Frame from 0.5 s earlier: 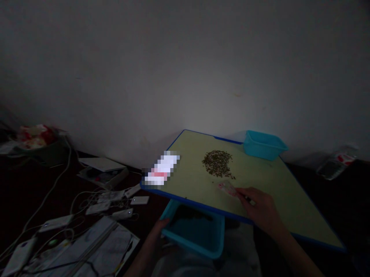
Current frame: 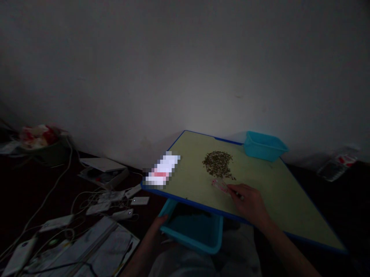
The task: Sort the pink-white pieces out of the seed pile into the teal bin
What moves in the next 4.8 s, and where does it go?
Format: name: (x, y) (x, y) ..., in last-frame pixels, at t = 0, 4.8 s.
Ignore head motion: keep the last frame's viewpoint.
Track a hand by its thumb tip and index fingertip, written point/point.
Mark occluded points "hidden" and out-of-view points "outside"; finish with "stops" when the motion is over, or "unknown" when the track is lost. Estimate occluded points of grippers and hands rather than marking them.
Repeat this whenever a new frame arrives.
teal plastic bin with dark seeds: (192, 227) (201, 235)
clear pink-patterned plastic scraper: (223, 185) (220, 174)
left hand: (167, 212)/(169, 213) (175, 219)/(179, 222)
right hand: (232, 190)/(225, 189) (227, 173)/(224, 170)

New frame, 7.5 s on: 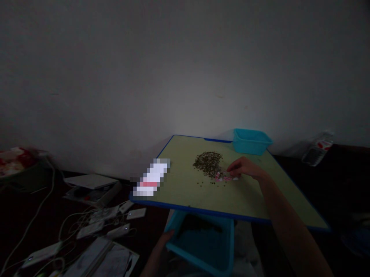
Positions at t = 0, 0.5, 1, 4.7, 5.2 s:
clear pink-patterned plastic scraper: (225, 176) (224, 176) (223, 178) (215, 171) (211, 173)
right hand: (230, 175)/(228, 173) (229, 175)/(227, 173) (228, 176)/(225, 175) (222, 171)/(218, 169) (218, 172)/(214, 171)

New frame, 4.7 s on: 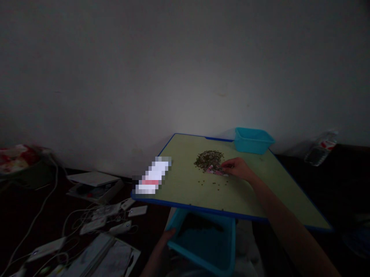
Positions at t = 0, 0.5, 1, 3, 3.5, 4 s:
clear pink-patterned plastic scraper: (216, 170) (212, 172) (207, 177) (195, 194) (206, 194) (215, 194)
right hand: (223, 170)/(219, 168) (219, 171)/(215, 169) (213, 175)/(209, 172) (203, 181)/(199, 187) (210, 181)/(208, 186) (219, 180)/(215, 186)

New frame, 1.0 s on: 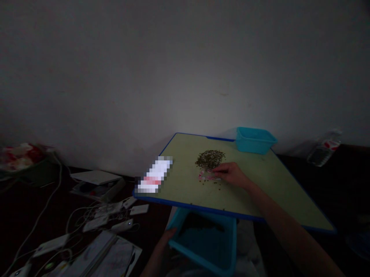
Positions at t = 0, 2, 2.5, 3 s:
clear pink-patterned plastic scraper: (209, 176) (196, 193) (207, 193) (216, 194)
right hand: (214, 174)/(210, 172) (205, 181)/(201, 186) (212, 180)/(210, 186) (220, 179)/(217, 185)

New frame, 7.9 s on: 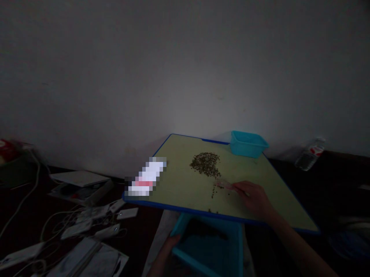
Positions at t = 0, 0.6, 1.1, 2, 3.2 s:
teal plastic bin with dark seeds: (208, 244) (213, 244) (217, 247) (218, 248) (214, 246)
clear pink-patterned plastic scraper: (226, 185) (221, 198) (243, 192) (239, 219) (220, 210)
left hand: (180, 225)/(185, 226) (181, 232)/(185, 231) (187, 231)/(190, 231) (187, 231)/(192, 231) (184, 230)/(186, 230)
right hand: (238, 188)/(230, 187) (235, 204)/(225, 203) (254, 200)/(248, 196) (259, 233)/(246, 227) (236, 214)/(226, 212)

